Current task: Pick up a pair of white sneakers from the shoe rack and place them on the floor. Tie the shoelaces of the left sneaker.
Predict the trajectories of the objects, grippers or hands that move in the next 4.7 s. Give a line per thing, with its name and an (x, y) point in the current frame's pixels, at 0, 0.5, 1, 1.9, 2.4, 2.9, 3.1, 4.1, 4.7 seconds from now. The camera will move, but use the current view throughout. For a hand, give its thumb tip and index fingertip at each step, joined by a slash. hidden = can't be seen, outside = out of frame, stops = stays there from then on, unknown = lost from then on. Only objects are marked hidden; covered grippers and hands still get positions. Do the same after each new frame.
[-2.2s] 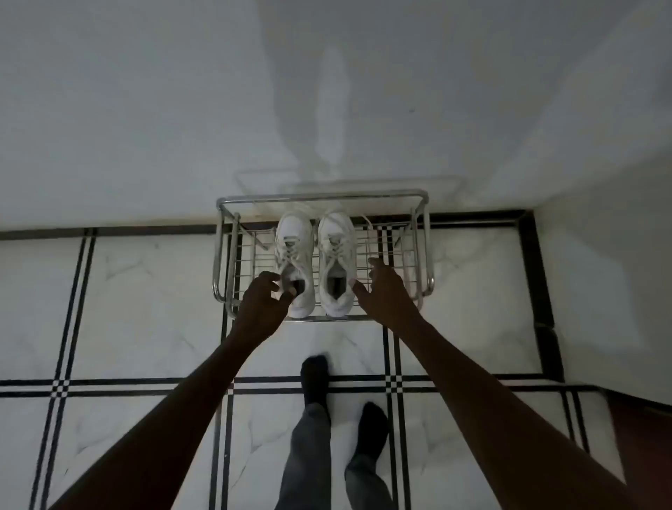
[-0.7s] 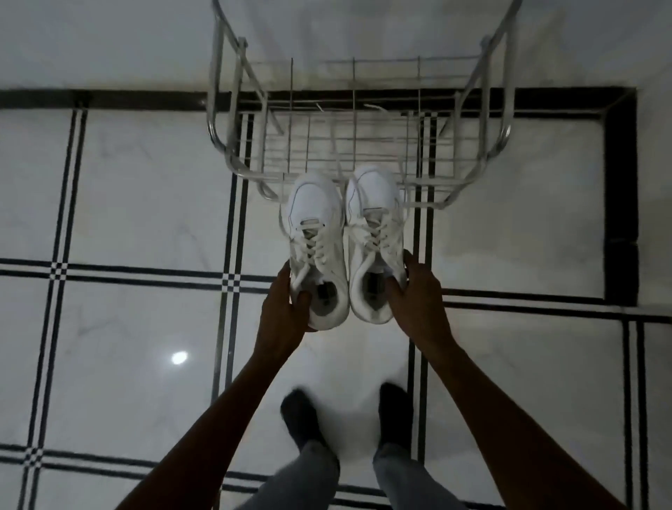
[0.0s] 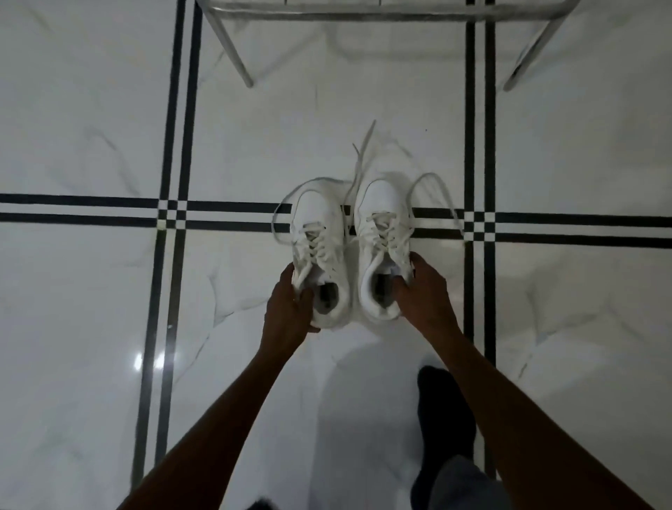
white sneaker (left foot): (319, 258) (322, 262) (320, 270) (314, 280) (311, 283) (307, 284) (305, 292) (305, 292) (312, 277)
left hand: (307, 288)/(298, 263) (306, 243)/(305, 248) (305, 248)/(299, 259) (286, 251)/(287, 268) (284, 264)/(286, 266) (288, 245)/(291, 255) (260, 216)/(277, 228) (262, 223)/(288, 231) (226, 266)/(227, 272)
right hand: (394, 275)/(398, 262) (338, 254)/(340, 261) (327, 253)/(324, 251) (321, 247)/(327, 247) (323, 264)/(323, 264) (308, 248)/(309, 249) (307, 226)/(303, 225) (300, 247)/(308, 239) (371, 252)/(375, 251)

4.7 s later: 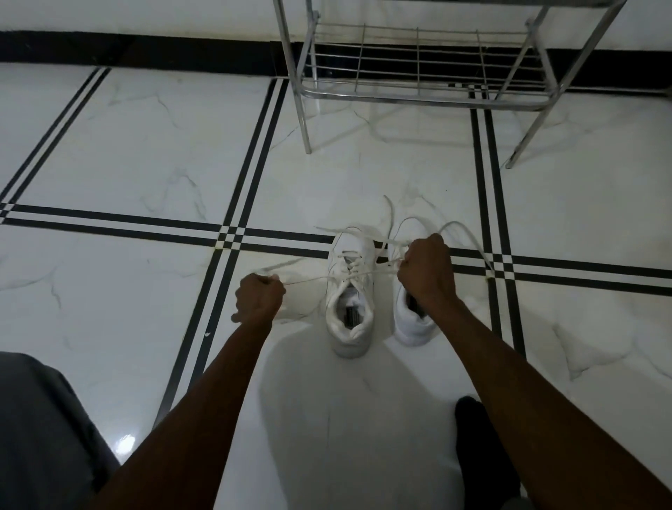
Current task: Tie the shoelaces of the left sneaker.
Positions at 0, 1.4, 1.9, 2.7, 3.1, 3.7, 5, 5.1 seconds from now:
left hand: (276, 272)/(273, 283) (311, 279)/(326, 280) (311, 285)/(324, 283) (303, 295)/(320, 284) (321, 273)/(327, 283) (330, 245)/(343, 248) (344, 261)/(329, 236) (341, 265)/(329, 242)
right hand: (407, 267)/(411, 266) (377, 281)/(369, 282) (375, 280)/(375, 282) (378, 279)/(375, 280) (370, 275)/(384, 293) (363, 240)/(351, 241) (349, 251)/(345, 250) (347, 258)/(343, 253)

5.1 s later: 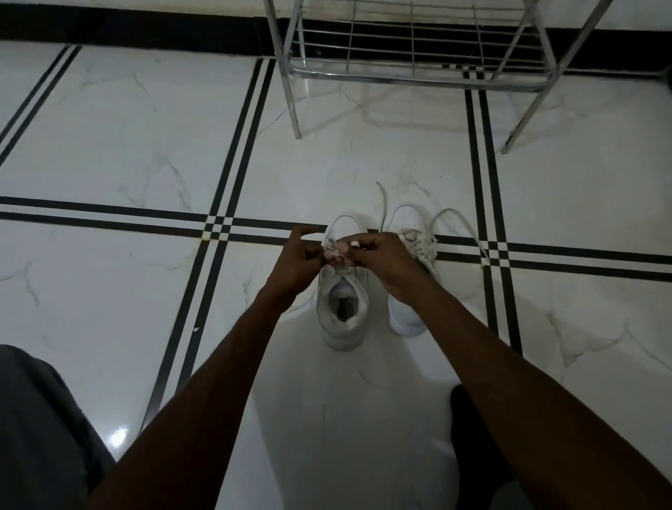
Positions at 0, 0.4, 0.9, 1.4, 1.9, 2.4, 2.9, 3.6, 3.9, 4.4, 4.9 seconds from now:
left hand: (334, 256)/(322, 232) (326, 252)/(330, 236) (331, 250)/(336, 247) (311, 264)/(310, 268) (283, 278)/(293, 270) (292, 256)/(294, 250) (321, 257)/(325, 259) (318, 247)/(322, 246) (318, 277)/(331, 260) (323, 272)/(330, 255) (316, 268)/(325, 253)
right hand: (341, 248)/(337, 244) (341, 256)/(347, 252) (360, 251)/(373, 253) (378, 263)/(385, 258) (387, 264)/(389, 265) (359, 256)/(369, 241) (354, 252)/(355, 253) (396, 249)/(400, 226) (369, 275)/(351, 262) (375, 277)/(363, 272) (376, 268)/(365, 268)

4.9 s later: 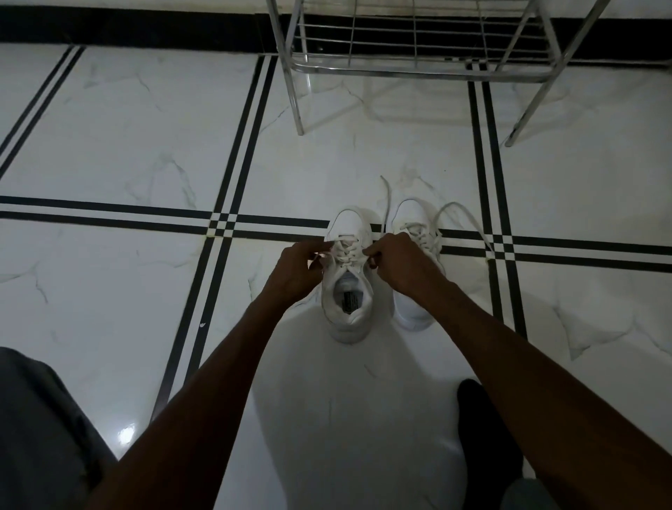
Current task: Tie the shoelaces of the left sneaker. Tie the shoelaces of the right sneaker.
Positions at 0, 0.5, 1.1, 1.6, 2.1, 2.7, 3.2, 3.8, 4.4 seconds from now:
white sneaker (left foot): (348, 274) (348, 275) (348, 275) (345, 276) (344, 276) (327, 268) stops
left hand: (321, 263)/(329, 247) (316, 268)/(323, 270) (294, 278)/(314, 267) (290, 275)/(308, 275) (320, 242)/(329, 254) (321, 232)/(319, 228) (423, 244)/(409, 253) (403, 237)/(398, 236) (419, 201)/(420, 216)
right hand: (381, 262)/(370, 262) (381, 268)/(368, 269) (384, 267)/(375, 273) (390, 265)/(382, 271) (349, 259)/(353, 248) (350, 250)/(353, 246) (437, 237)/(442, 260) (440, 242)/(433, 236) (431, 216)/(425, 212)

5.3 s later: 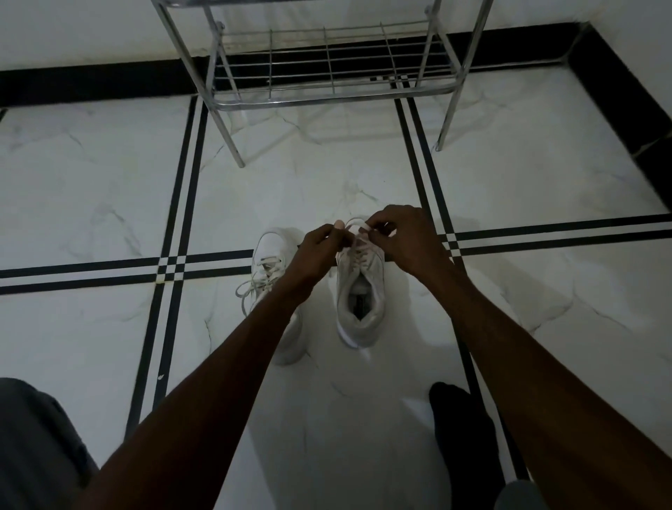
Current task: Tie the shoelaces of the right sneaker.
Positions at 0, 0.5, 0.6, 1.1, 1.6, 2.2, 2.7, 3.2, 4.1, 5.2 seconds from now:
left hand: (342, 218)/(355, 241) (320, 219)/(323, 229) (288, 235)/(285, 243) (321, 258)/(323, 239) (314, 284)/(330, 273) (319, 280)/(329, 281) (327, 239)/(341, 259) (333, 236)/(347, 237) (348, 249)/(337, 227) (339, 255)/(349, 245)
right hand: (365, 234)/(363, 226) (369, 226)/(366, 229) (395, 240)/(392, 245) (391, 262)/(406, 241) (392, 268)/(381, 268) (395, 274)/(389, 274) (379, 224)/(365, 243) (367, 246)/(354, 230) (349, 243)/(352, 243) (357, 251)/(364, 245)

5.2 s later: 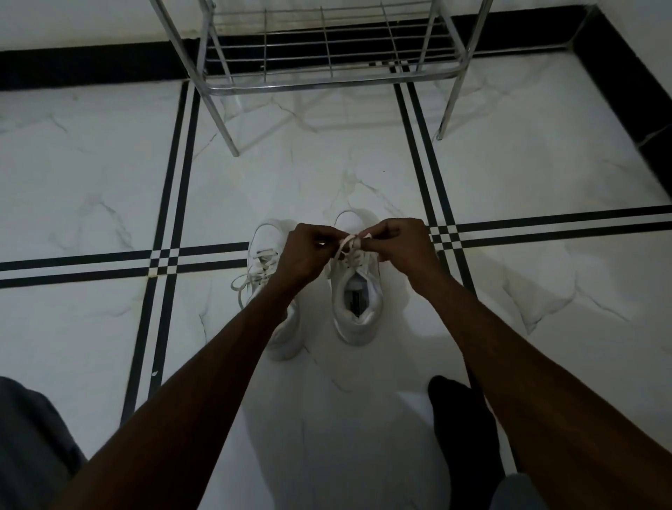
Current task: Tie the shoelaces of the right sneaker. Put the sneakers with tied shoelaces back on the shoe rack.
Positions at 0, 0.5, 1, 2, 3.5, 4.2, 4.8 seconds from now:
white sneaker (left foot): (271, 288) (271, 288) (271, 288) (271, 288) (276, 290) (278, 281) (283, 121)
white sneaker (right foot): (355, 279) (354, 276) (355, 276) (356, 277) (351, 278) (329, 272) (367, 123)
left hand: (338, 248)/(348, 237) (307, 258)/(315, 259) (301, 258)/(309, 262) (331, 264)/(337, 236) (288, 254)/(277, 251) (275, 295)/(260, 276) (268, 148)/(261, 128)
right hand: (357, 243)/(363, 237) (392, 253)/(403, 255) (405, 257)/(402, 255) (387, 266)/(379, 230) (364, 283)/(371, 271) (335, 284)/(345, 260) (388, 147)/(388, 122)

